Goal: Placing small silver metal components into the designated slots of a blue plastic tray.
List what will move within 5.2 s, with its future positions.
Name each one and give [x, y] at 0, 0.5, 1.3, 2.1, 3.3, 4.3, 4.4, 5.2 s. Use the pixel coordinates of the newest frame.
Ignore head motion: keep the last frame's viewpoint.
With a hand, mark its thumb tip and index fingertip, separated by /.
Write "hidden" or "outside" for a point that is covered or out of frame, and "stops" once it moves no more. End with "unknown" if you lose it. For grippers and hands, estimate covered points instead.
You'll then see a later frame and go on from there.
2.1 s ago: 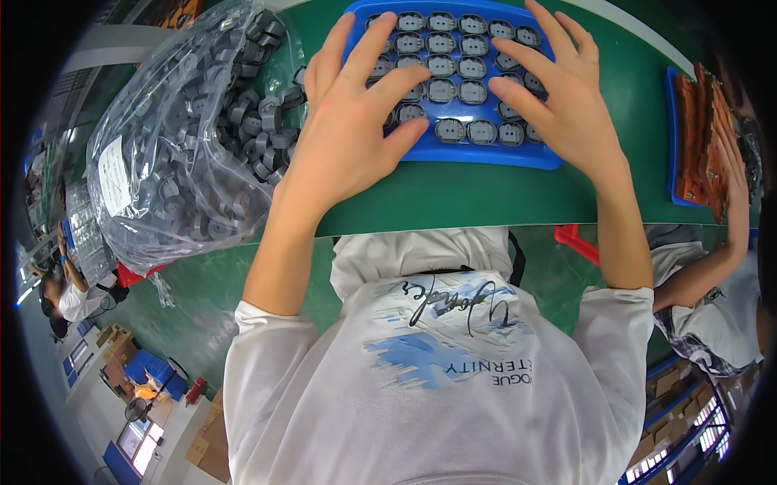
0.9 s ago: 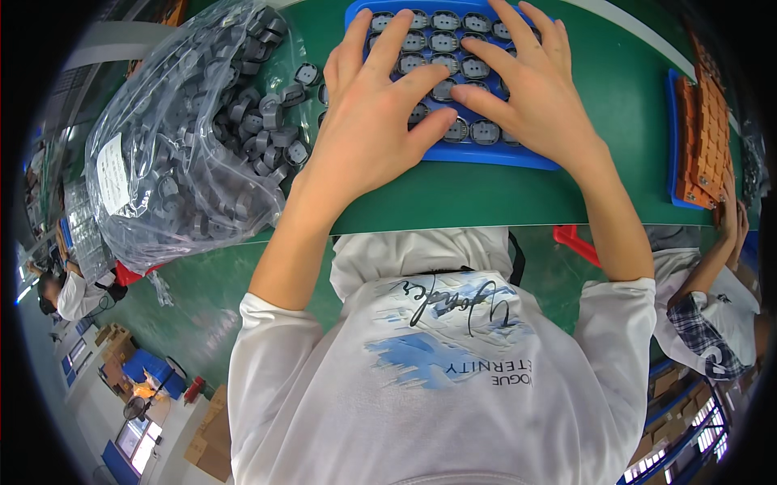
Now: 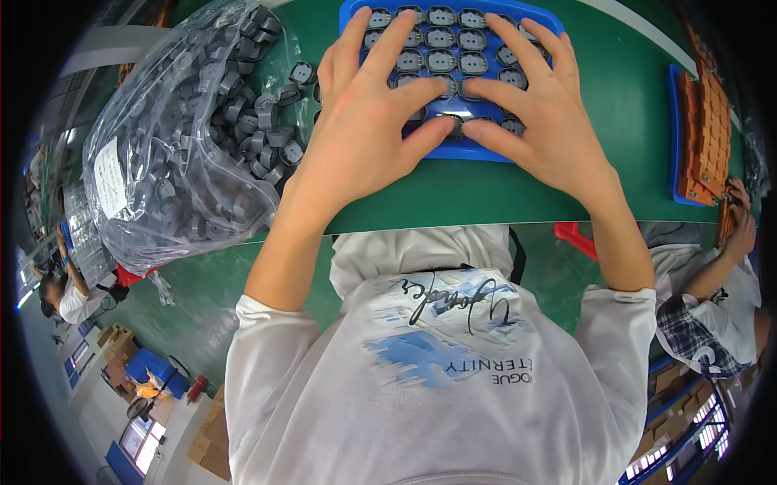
left hand: [452, 117]/[458, 86] [441, 167]/[446, 134] [476, 89]/[473, 56] [512, 60]/[517, 39] [504, 60]/[511, 47] [511, 79]/[510, 67] [510, 77]/[511, 66] [508, 117]/[516, 93]
right hand: [476, 129]/[481, 84] [498, 153]/[493, 113] [560, 90]/[555, 59] [542, 92]/[540, 55] [541, 95]/[542, 51] [540, 116]/[541, 78] [541, 115]/[542, 77] [537, 138]/[533, 107]

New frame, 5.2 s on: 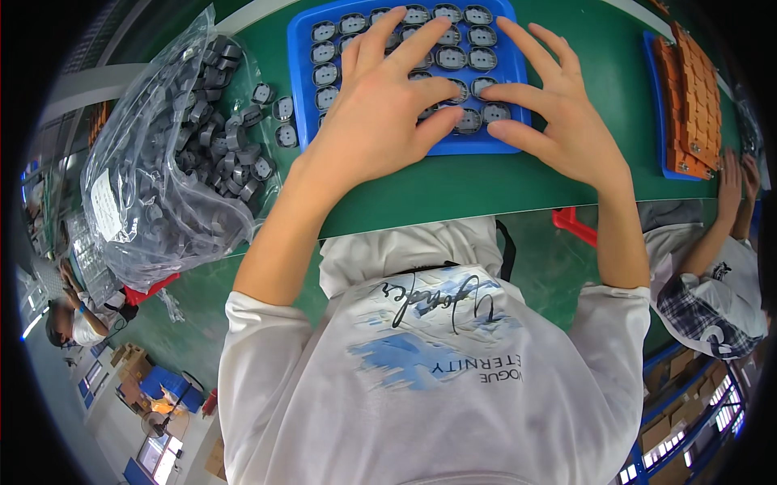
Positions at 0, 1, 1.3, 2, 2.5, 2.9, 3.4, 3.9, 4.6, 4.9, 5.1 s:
small silver-grey component: [467, 120] [467, 120] [467, 120] [461, 115] [459, 110] stops
left hand: [461, 108]/[466, 82] [465, 77]/[465, 65] [457, 95]/[452, 82] [445, 105]/[437, 92] [438, 108]/[432, 95] [446, 110]/[443, 93] [461, 101]/[462, 87] [408, 127]/[392, 87] [350, 134]/[349, 61] unknown
right hand: [500, 126]/[491, 93] [494, 122]/[493, 90] [498, 115]/[492, 82] [481, 145]/[474, 112] [476, 146]/[468, 110] [483, 148]/[479, 107] [494, 148]/[492, 111] [502, 132]/[499, 99] [443, 152]/[429, 114] [410, 159]/[407, 116] [414, 155]/[406, 115]

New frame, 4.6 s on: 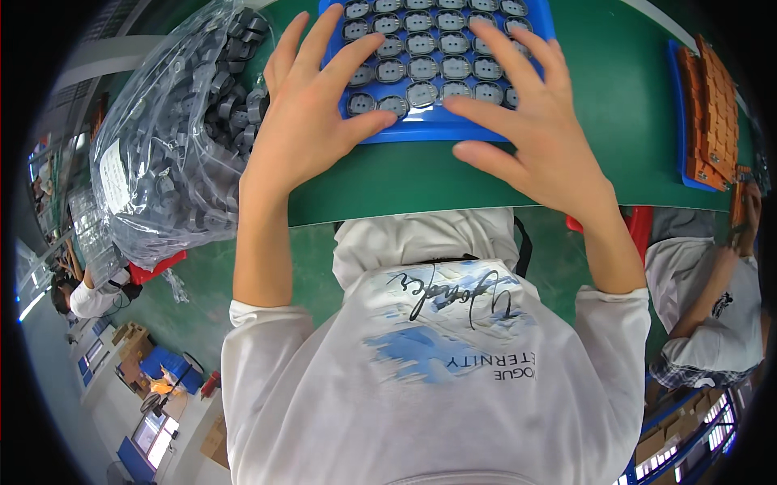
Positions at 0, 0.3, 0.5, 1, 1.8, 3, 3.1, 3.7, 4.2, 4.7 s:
small silver-grey component: [392, 108] [390, 104] [389, 101] [386, 92] stops
right hand: [471, 139]/[459, 100] [437, 143]/[436, 101] [441, 140]/[435, 99] [561, 101]/[567, 68] [531, 125]/[533, 96] [500, 71]/[516, 30] [499, 69]/[519, 26] [516, 44]/[529, 16] [498, 52]/[524, 21] [528, 37]/[541, 19]

